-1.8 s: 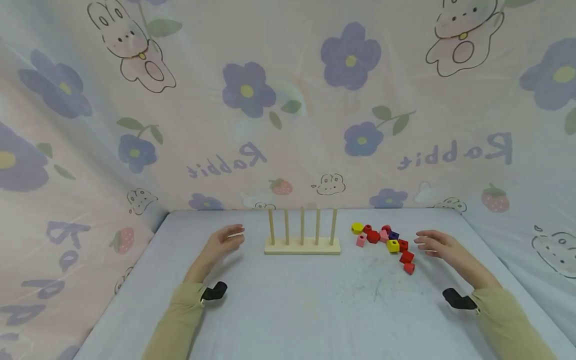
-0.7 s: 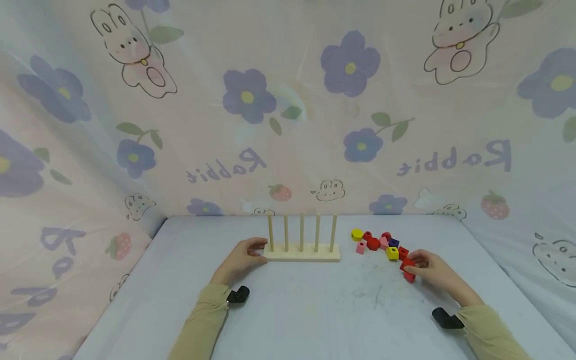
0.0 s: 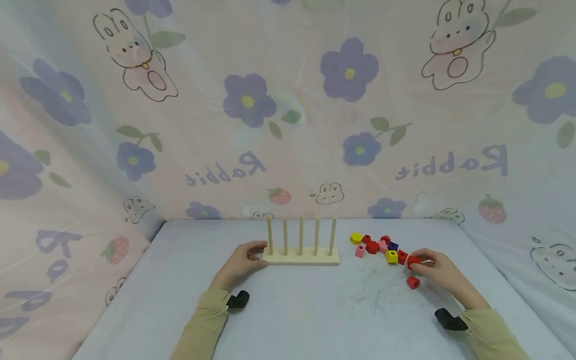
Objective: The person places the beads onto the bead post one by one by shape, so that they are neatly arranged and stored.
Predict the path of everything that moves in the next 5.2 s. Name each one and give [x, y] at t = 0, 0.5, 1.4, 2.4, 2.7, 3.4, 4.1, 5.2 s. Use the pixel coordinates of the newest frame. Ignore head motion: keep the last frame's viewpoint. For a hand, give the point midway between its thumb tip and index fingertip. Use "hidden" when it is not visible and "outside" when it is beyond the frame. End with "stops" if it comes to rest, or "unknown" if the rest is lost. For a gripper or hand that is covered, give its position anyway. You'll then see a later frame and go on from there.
red square bead: [413, 262] [401, 238] [328, 210] [273, 221] [273, 231] [275, 257] stops
right hand: [413, 264] [402, 241] [329, 213] [274, 223] [275, 231] [282, 258] [289, 262] [379, 237]

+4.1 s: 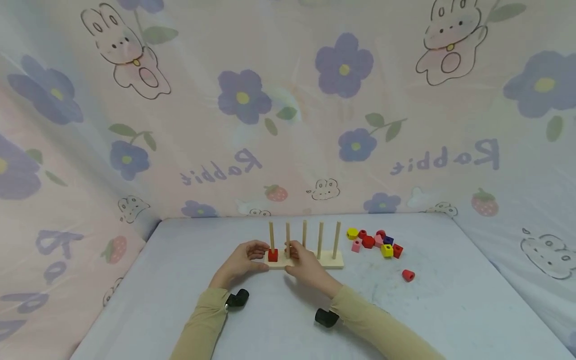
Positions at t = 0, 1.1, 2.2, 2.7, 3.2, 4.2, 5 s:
red square bead: [398, 251] [398, 251] [398, 251] [398, 250] [400, 243] [346, 199] [277, 215]
right hand: [287, 259] [376, 233] [399, 251] [400, 253] [404, 245] [349, 200] [279, 216]

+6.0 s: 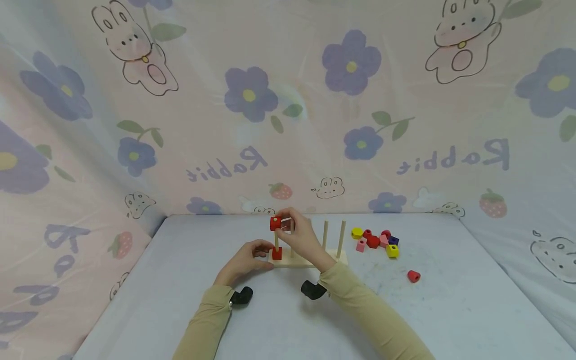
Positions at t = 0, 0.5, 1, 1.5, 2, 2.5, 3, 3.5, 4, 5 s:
red square bead: [275, 223] [277, 240] [277, 247] stops
dark purple square bead: [394, 241] [394, 241] [394, 241] [394, 241] [394, 241] [394, 241] [394, 241] [394, 241] [395, 240] [400, 228]
right hand: [279, 224] [280, 241] [282, 250] [292, 257] [314, 260] [362, 239] [399, 224] [405, 234] [399, 239] [405, 229]

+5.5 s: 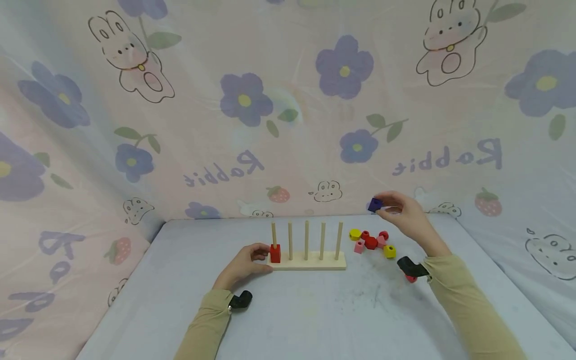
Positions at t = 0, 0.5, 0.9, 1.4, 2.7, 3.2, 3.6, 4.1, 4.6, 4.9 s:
dark purple square bead: [375, 205] [325, 205] [290, 217] [275, 221] [275, 239] [274, 244] stops
right hand: [379, 206] [328, 206] [293, 219] [278, 222] [278, 239] [280, 244] [291, 251] [315, 248] [361, 223] [385, 219]

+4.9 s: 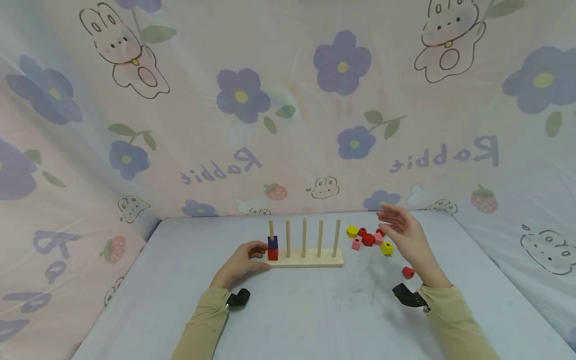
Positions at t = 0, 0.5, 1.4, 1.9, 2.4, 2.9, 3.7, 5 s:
yellow polygonal bead: [387, 248] [387, 248] [388, 249] [389, 248] [386, 237] [357, 211] [301, 212] [287, 219]
right hand: [384, 217] [392, 232] [389, 248] [393, 250] [392, 236] [361, 211] [304, 211] [287, 218]

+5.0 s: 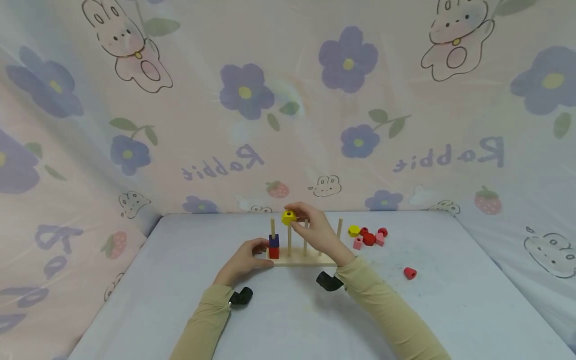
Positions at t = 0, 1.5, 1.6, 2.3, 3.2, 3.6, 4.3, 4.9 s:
yellow polygonal bead: [289, 217] [289, 252] stops
right hand: [289, 217] [298, 249] [301, 250] [343, 258] [375, 236] [372, 237] [370, 241] [371, 246]

